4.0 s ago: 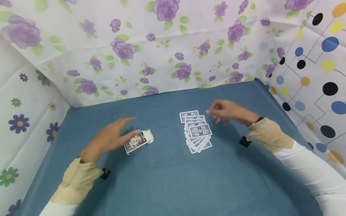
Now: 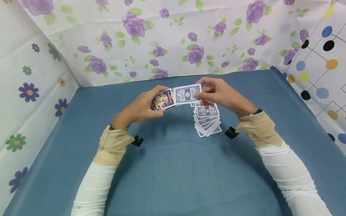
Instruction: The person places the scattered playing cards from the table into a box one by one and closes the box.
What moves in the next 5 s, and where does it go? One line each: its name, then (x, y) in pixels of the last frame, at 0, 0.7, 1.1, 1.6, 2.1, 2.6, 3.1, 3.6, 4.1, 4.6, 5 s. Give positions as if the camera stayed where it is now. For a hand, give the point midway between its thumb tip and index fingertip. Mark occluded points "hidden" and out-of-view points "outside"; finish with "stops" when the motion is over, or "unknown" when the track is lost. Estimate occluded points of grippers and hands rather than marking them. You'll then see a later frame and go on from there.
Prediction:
purple playing card box: (163, 100) (166, 103) (168, 104) (168, 105) (169, 106) (169, 106) (171, 107) (173, 111) (171, 109) (167, 106) (166, 106)
blue-backed playing card: (188, 94) (191, 98) (194, 99) (190, 101) (183, 102) (184, 103) (182, 104) hidden hidden hidden hidden
left hand: (166, 101) (170, 102) (171, 104) (172, 105) (173, 105) (173, 105) (174, 106) (177, 109) (175, 108) (170, 105) (169, 105)
right hand: (192, 93) (193, 97) (196, 98) (192, 100) (188, 100) (188, 100) (185, 103) (182, 107) (184, 94) (202, 78) (205, 91)

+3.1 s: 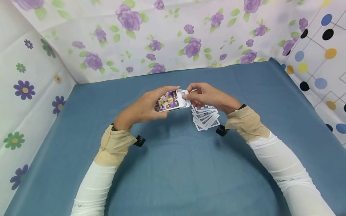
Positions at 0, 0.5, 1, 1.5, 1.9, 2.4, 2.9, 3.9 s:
purple playing card box: (168, 101) (170, 105) (168, 103) (164, 100) (163, 100) (162, 100) stops
left hand: (171, 100) (174, 104) (172, 102) (167, 100) (167, 99) stops
right hand: (183, 97) (179, 101) (181, 88) (200, 71) (203, 85) (205, 102) (206, 104) (205, 93)

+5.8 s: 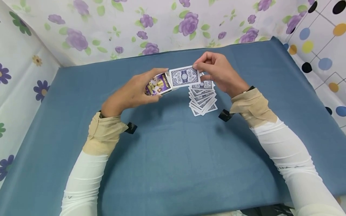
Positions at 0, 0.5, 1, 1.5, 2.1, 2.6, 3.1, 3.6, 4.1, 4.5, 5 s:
purple playing card box: (158, 85) (159, 86) (160, 86) (162, 88) (164, 89) (164, 90) (165, 91) (164, 90) (167, 91) (168, 92) (165, 90)
blue-backed playing card: (185, 76) (184, 79) (186, 80) (188, 82) (187, 84) (183, 86) (182, 88) (181, 87) (181, 88) hidden hidden
left hand: (162, 84) (164, 85) (164, 86) (166, 88) (169, 89) (168, 90) (170, 90) (169, 90) (171, 91) (173, 92) (168, 89)
right hand: (193, 67) (192, 70) (193, 72) (195, 74) (194, 76) (189, 78) (184, 80) (181, 79) (179, 83) (176, 86) (176, 81)

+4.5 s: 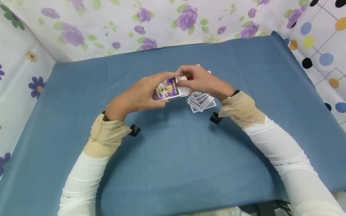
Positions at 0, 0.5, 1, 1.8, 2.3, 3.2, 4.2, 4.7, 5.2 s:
purple playing card box: (166, 89) (162, 86) (158, 83) stops
blue-backed playing card: (201, 81) (201, 81) (201, 81) (201, 80) (201, 78) (199, 66) (192, 65) (188, 69) (185, 74)
left hand: (171, 89) (166, 86) (162, 83) stops
right hand: (174, 83) (174, 78) (187, 67) (204, 80) (205, 78) (201, 67) (196, 66) (193, 70) (190, 74)

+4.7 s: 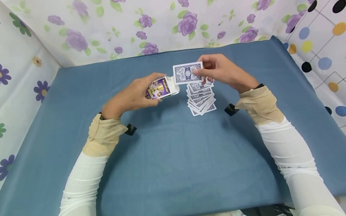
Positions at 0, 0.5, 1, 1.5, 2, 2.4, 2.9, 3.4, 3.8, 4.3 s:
purple playing card box: (158, 89) (159, 89) (159, 88) (159, 89) (162, 91) (163, 92) (163, 92) (166, 93) (167, 95) (168, 96)
blue-backed playing card: (188, 73) (185, 78) (184, 81) (184, 83) (182, 86) (181, 88) (180, 88) (179, 90) hidden hidden
left hand: (161, 89) (162, 89) (162, 89) (163, 89) (166, 91) (167, 92) (166, 92) (168, 93) (169, 94) (171, 95)
right hand: (193, 75) (190, 79) (188, 81) (187, 83) (186, 85) (185, 89) (179, 85) (175, 90) (174, 92) (175, 93)

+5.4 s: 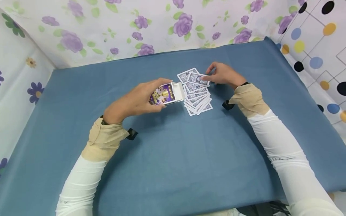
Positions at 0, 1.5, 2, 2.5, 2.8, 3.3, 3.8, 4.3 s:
purple playing card box: (163, 95) (158, 90) (159, 89) (159, 90) (159, 90) (159, 91) (160, 92) (162, 93)
blue-backed playing card: (199, 79) (186, 76) (184, 82) (186, 83) (186, 82) (187, 84) (185, 86) (182, 89)
left hand: (166, 95) (162, 89) (163, 89) (164, 90) (163, 90) (164, 90) (166, 92) (166, 92)
right hand: (202, 77) (188, 77) (185, 82) (186, 84) (187, 82) (188, 83) (185, 85) (180, 86)

